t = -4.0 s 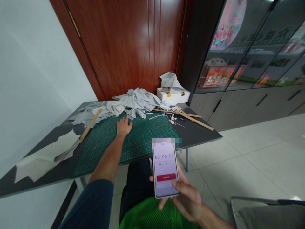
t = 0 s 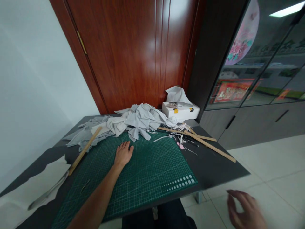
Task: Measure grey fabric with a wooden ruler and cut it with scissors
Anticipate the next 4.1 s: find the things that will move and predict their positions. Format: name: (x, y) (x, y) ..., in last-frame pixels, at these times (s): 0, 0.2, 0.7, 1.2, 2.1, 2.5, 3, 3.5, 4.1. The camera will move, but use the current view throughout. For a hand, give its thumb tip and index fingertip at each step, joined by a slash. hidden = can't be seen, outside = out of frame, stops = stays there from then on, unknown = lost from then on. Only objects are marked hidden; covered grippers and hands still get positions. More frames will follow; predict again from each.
short wooden ruler: (86, 149) (86, 149) (86, 149) (86, 149) (87, 151) (84, 151) (111, 147) (145, 153) (148, 153)
left hand: (132, 146)/(130, 142) (132, 148)/(130, 143) (140, 151)/(140, 145) (145, 152)/(145, 148) (91, 156)/(89, 151) (85, 155)/(84, 151) (110, 150)/(112, 147) (145, 155)/(147, 153) (146, 155)/(148, 154)

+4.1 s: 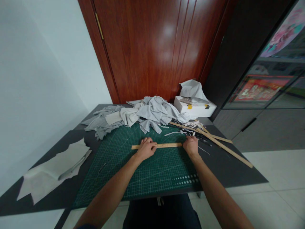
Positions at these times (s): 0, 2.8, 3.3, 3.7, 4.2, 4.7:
short wooden ruler: (159, 146) (153, 149) stops
rectangular grey fabric piece: (150, 126) (160, 133) (167, 140) (163, 139) (156, 141) (153, 142)
left hand: (155, 147)/(157, 146) (156, 146)/(152, 131) (152, 142)/(150, 140) (145, 139)/(143, 140) (138, 131)/(133, 129) (134, 134)/(133, 128)
right hand: (187, 142)/(185, 139) (163, 129)/(161, 131) (171, 125)/(167, 130) (175, 123)/(169, 127) (173, 125)/(169, 130) (169, 135)/(169, 130)

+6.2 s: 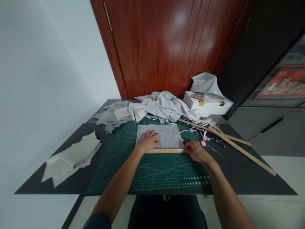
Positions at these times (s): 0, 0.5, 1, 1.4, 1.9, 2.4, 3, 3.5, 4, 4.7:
short wooden ruler: (166, 151) (167, 137) (155, 142) (165, 136) (159, 128) (161, 134) (164, 140) (165, 139) (163, 138) (164, 136)
left hand: (160, 142)/(159, 134) (160, 136)/(161, 138) (165, 139)/(163, 142) (160, 131)/(159, 132) (157, 132)/(156, 130) (148, 134)/(147, 132) (144, 141)/(148, 142) (153, 143)/(155, 142) (160, 149)/(159, 143) (155, 143)/(157, 142)
right hand: (188, 151)/(186, 150) (184, 134)/(185, 133) (171, 127)/(173, 127) (167, 133)/(163, 137) (168, 140)/(165, 138) (176, 141)/(170, 143) (182, 138)/(179, 138) (181, 139)/(182, 140) (181, 134)/(179, 131) (182, 138)/(182, 138)

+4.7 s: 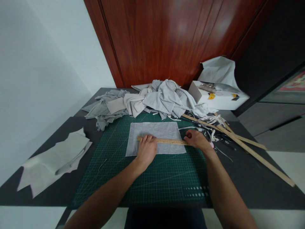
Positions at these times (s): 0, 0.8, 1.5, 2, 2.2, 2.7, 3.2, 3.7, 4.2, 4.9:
short wooden ruler: (167, 141) (161, 140) (166, 140) (164, 141) (169, 145) (174, 146) (188, 138) (180, 140) (175, 140) (176, 138)
rectangular grey fabric piece: (155, 137) (155, 137) (155, 137) (155, 137) (155, 137) (157, 140) (160, 161) (165, 166) (168, 167) (168, 167)
thin white fabric strip: (188, 128) (193, 130) (200, 133) stops
left hand: (155, 143)/(156, 142) (148, 143)/(150, 140) (156, 147)/(156, 141) (156, 146)/(155, 142) (155, 142)/(157, 140) (154, 141)/(155, 137) (159, 146)/(158, 144) (168, 159)/(164, 145) (163, 152)/(160, 142) (163, 156)/(157, 142)
right hand: (186, 137)/(186, 137) (195, 131)/(193, 130) (170, 136)/(168, 135) (174, 136)/(171, 136) (168, 143)/(166, 146) (175, 145)/(173, 149) (184, 136)/(182, 137) (177, 138)/(176, 141) (170, 140)/(168, 143) (173, 138)/(171, 141)

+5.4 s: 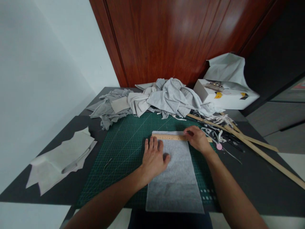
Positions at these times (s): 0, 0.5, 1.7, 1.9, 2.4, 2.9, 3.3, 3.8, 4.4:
left hand: (169, 155)/(161, 142) (168, 149)/(164, 137) (170, 148)/(166, 137) stops
right hand: (185, 133)/(185, 134) (192, 137)/(191, 138) (186, 135)/(185, 136) (186, 133)/(185, 134) (184, 137)/(183, 139) (184, 134)/(183, 137) (184, 134)/(183, 137) (189, 132)/(188, 134) (189, 134)/(187, 135)

